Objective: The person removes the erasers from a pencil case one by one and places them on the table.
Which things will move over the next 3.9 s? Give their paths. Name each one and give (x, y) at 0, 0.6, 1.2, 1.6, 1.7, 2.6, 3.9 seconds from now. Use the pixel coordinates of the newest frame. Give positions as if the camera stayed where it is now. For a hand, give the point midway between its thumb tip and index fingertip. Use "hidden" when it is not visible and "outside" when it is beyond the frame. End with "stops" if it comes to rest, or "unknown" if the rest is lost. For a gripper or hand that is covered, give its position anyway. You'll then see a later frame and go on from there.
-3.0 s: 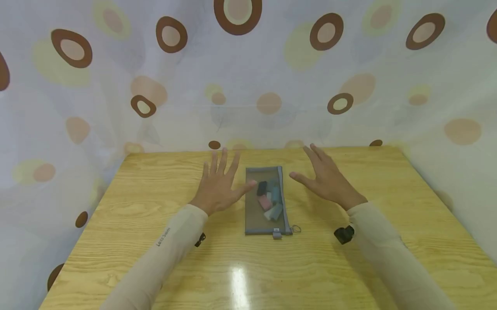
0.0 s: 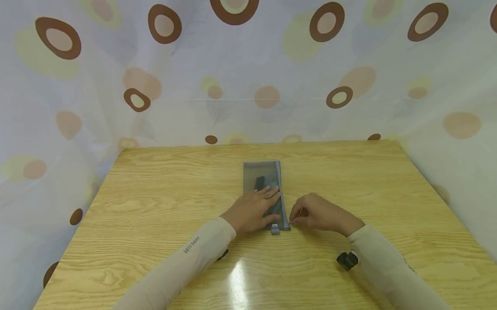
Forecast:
right hand: (295, 219) (296, 216) (297, 211) (297, 209) stops

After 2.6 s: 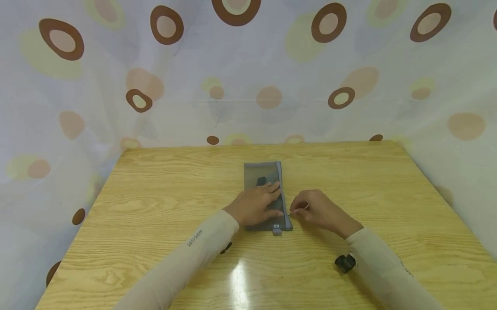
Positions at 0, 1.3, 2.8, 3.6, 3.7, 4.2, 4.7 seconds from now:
right hand: (296, 209) (297, 207) (298, 201) (296, 198) stops

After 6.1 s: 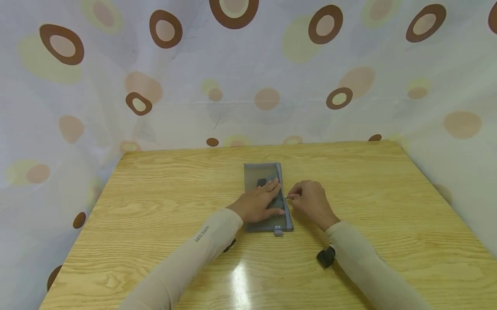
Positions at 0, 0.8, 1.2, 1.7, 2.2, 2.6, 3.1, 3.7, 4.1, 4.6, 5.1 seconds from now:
right hand: (294, 194) (293, 190) (293, 188) (292, 187) (291, 188) (292, 186) (292, 184) (292, 182) (290, 184) (291, 183) (291, 179)

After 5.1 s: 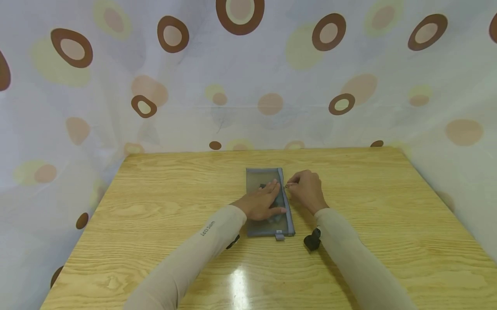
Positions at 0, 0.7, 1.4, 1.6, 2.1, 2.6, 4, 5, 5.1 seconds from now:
right hand: (293, 183) (292, 181) (293, 182) (293, 181) (292, 179) (291, 178) (293, 174) stops

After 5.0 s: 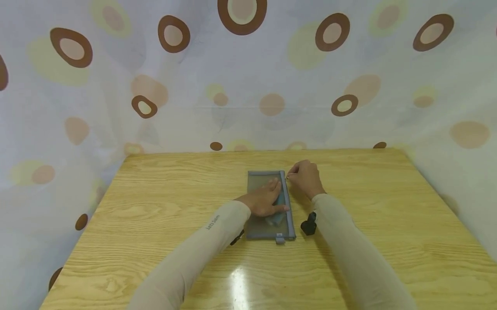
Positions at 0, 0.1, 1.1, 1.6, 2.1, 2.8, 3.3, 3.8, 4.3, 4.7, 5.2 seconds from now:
right hand: (294, 174) (293, 173) (294, 170) (295, 169) (295, 168) (294, 169) (298, 162) (302, 161) (304, 166) (305, 170) (304, 173)

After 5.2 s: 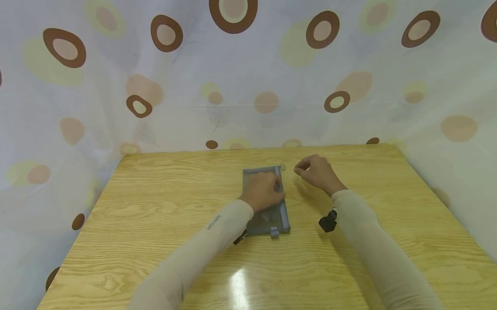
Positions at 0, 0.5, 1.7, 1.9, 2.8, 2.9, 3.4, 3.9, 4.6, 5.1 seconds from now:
left hand: (286, 188) (282, 186) (281, 187) (282, 187) (280, 188) (278, 188) (267, 183) (256, 184) (254, 195) (253, 195)
right hand: (298, 169) (292, 183) (289, 195) stops

